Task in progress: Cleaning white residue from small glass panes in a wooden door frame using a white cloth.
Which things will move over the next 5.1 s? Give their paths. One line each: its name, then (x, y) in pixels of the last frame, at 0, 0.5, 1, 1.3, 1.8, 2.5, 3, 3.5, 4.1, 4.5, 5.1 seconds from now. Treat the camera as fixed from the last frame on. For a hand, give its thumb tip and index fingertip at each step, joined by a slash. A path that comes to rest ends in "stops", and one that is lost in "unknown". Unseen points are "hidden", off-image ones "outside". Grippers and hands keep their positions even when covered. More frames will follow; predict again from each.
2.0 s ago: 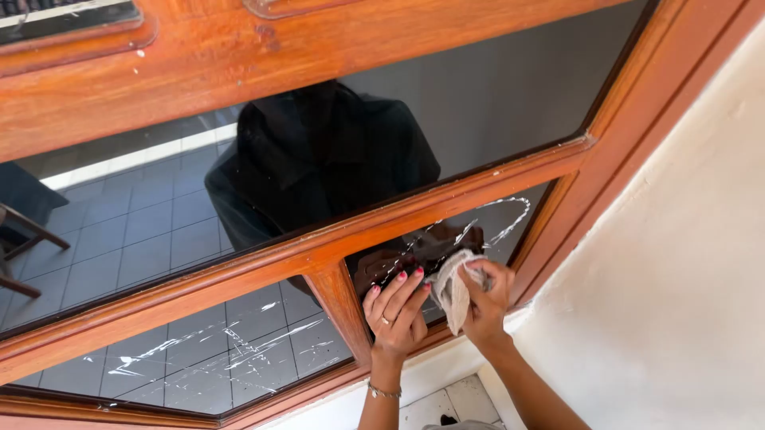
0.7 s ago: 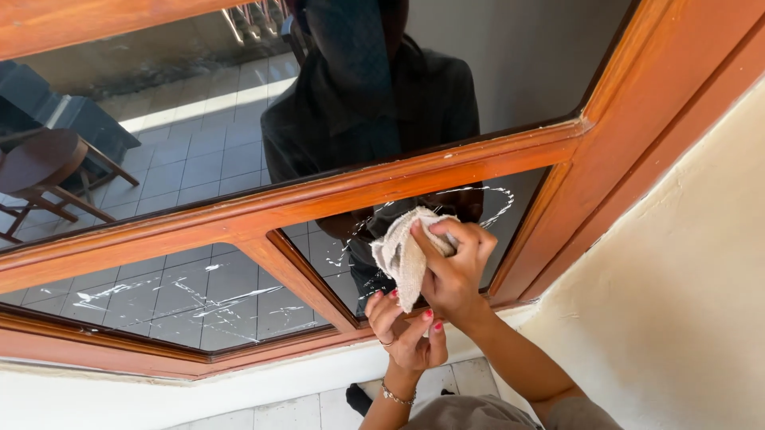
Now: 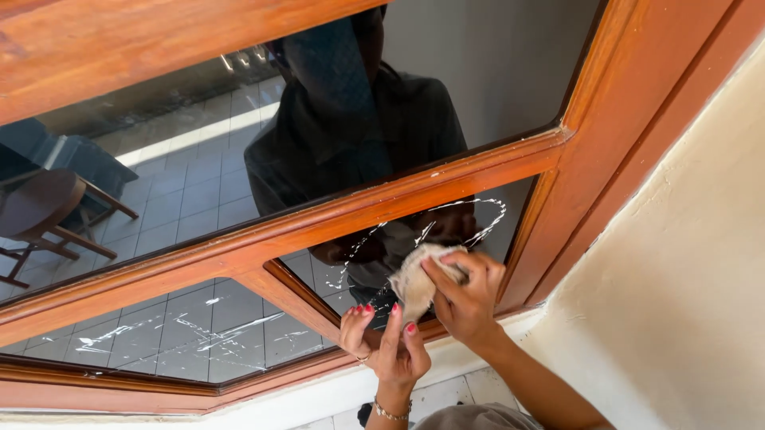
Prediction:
white cloth: (422, 278) (428, 276) (440, 274) (408, 253) (467, 256) (479, 276) (476, 276) (478, 277) (489, 255) (482, 267) (481, 261)
left hand: (405, 324)/(398, 305) (399, 319)/(397, 301) (398, 317)/(399, 301) (413, 318)/(416, 306) (440, 307)/(447, 294) (451, 296)/(460, 283) (443, 289)/(452, 278) (435, 278)/(444, 270) (445, 272)/(456, 255) (444, 274)/(456, 262) (413, 300)/(433, 298)
right hand: (437, 277)/(424, 261) (443, 272)/(432, 255) (453, 267)/(443, 247) (427, 247)/(416, 224) (466, 252)/(476, 232) (467, 280)/(485, 253) (479, 271)/(479, 252) (471, 279)/(477, 256) (481, 249)/(494, 230) (481, 256)/(490, 239) (472, 264)/(490, 240)

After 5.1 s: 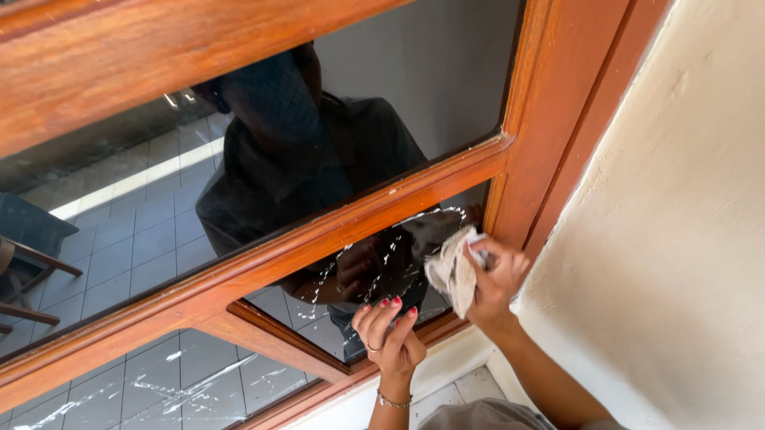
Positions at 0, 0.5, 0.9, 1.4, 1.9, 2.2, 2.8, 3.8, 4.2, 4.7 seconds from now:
white cloth: (455, 269) (446, 273) (440, 276) (402, 297) (333, 304) (439, 242) (447, 247) (368, 339) (359, 336) (315, 319)
left hand: (396, 318)/(415, 313) (390, 326)/(405, 319) (392, 323)/(407, 319) (386, 332)/(395, 328) (351, 341)/(361, 342) (330, 347)/(338, 354) (315, 362)/(318, 364) (317, 360)/(316, 369) stops
right hand: (447, 273)/(460, 247) (443, 274)/(453, 246) (439, 278)/(447, 251) (410, 295)/(407, 270) (340, 289)/(356, 271) (430, 240)/(453, 228) (414, 256)/(425, 248) (365, 320)/(382, 318) (349, 320)/(366, 318) (308, 295)/(330, 287)

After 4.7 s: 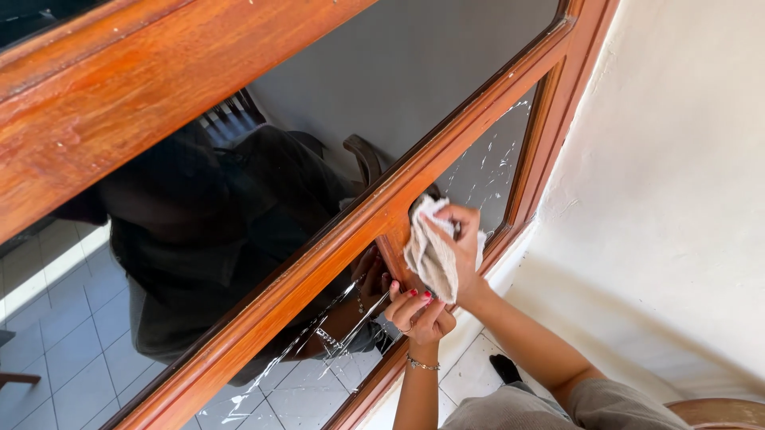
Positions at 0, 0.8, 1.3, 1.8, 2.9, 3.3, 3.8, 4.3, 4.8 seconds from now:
white cloth: (435, 250) (447, 280) (450, 276) (450, 276) (462, 269) (479, 234) (462, 274) (453, 278) (477, 248)
left hand: (438, 296)/(443, 299) (437, 297)/(446, 299) (439, 298)/(451, 295) (438, 295)/(452, 295) (440, 290)/(451, 293) (439, 293)/(454, 296) (437, 300)/(451, 302) (433, 303)/(447, 305) (456, 303)/(457, 304)
right hand: (422, 230)/(441, 215) (443, 260)/(454, 258) (437, 261)/(448, 249) (440, 268)/(446, 255) (450, 258)/(458, 244) (475, 234)/(483, 219) (454, 260)/(466, 251) (466, 259)/(460, 258) (479, 232)/(484, 221)

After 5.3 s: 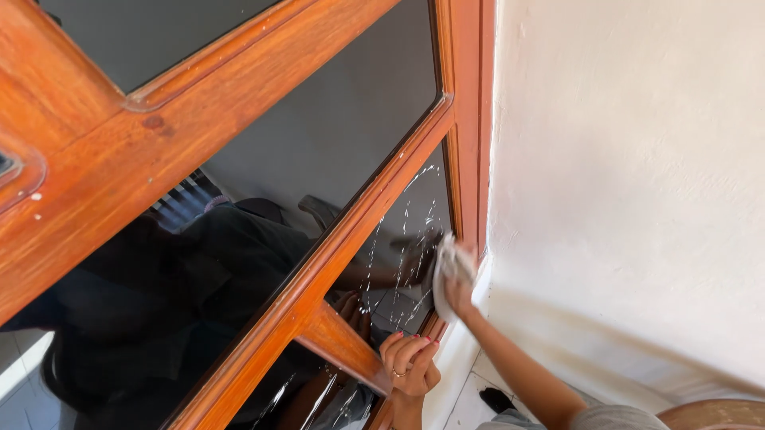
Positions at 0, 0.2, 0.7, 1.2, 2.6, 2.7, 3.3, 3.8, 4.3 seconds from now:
white cloth: (451, 272) (448, 282) (450, 265) (449, 269) (457, 250) (456, 246) (453, 236) (449, 240) (475, 284)
left hand: (423, 345)/(434, 343) (430, 321)/(440, 317) (447, 297)/(458, 294) (444, 296)/(458, 294) (472, 303)/(485, 303) (471, 305)/(488, 302) (500, 299)/(513, 301) (479, 273)/(479, 257) (459, 285)/(459, 279)
right hand: (450, 266)/(446, 253) (450, 266)/(449, 260) (440, 264)/(446, 247) (441, 268)/(445, 251) (445, 251)/(448, 229) (442, 244)/(448, 223) (445, 235)/(446, 211) (453, 248)/(447, 218) (489, 289)/(467, 273)

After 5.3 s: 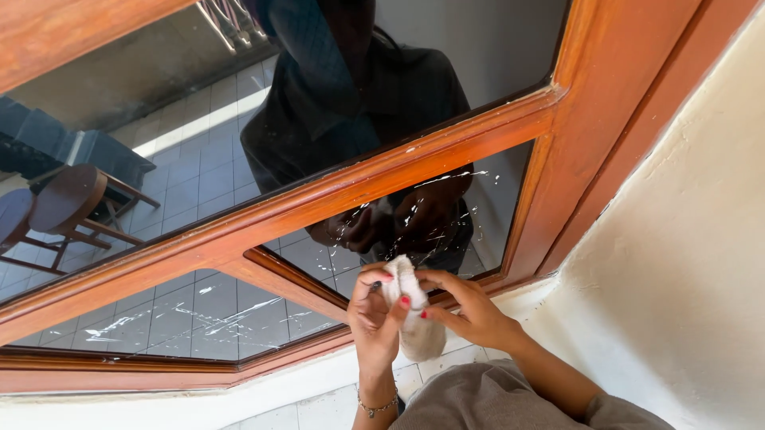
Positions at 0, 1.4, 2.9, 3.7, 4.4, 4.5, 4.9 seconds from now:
white cloth: (411, 301) (432, 309) (427, 253) (425, 257) (429, 234) (429, 237) (441, 225)
left hand: (409, 299)/(394, 279) (433, 281)/(409, 272) (406, 254)/(374, 251) (410, 259)/(375, 255) (424, 248)/(399, 254) (423, 246)/(400, 251) (442, 237)/(427, 233)
right hand: (425, 313)/(419, 271) (450, 278)/(449, 248) (448, 240)/(469, 214) (445, 258)/(469, 239) (433, 244)/(463, 221) (440, 246)/(467, 223) (448, 239)/(466, 200)

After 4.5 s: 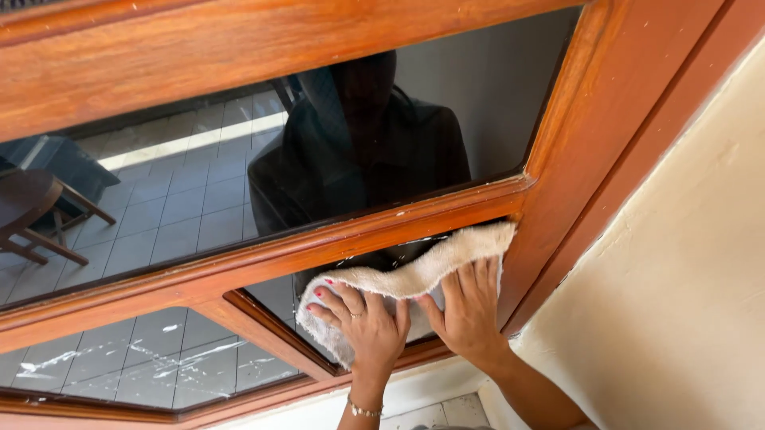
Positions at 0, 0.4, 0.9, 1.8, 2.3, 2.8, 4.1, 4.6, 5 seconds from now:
white cloth: (406, 284) (420, 273) (435, 269) (437, 267) (438, 272) (435, 264) (429, 270) stops
left hand: (400, 292)/(377, 295) (420, 284)/(404, 279) (431, 281)/(424, 265) (434, 297)/(427, 268) (438, 303)/(433, 282) (441, 286)/(434, 269) (432, 289)/(428, 284) (432, 292)/(425, 294) (428, 296)/(424, 277)
right hand: (417, 295)/(444, 274) (426, 289)/(445, 253) (436, 295)/(467, 275) (429, 302)/(454, 267) (411, 337)/(459, 259) (413, 328)/(462, 262) (407, 323)/(448, 266) (405, 323)/(446, 268) (404, 316)/(444, 261)

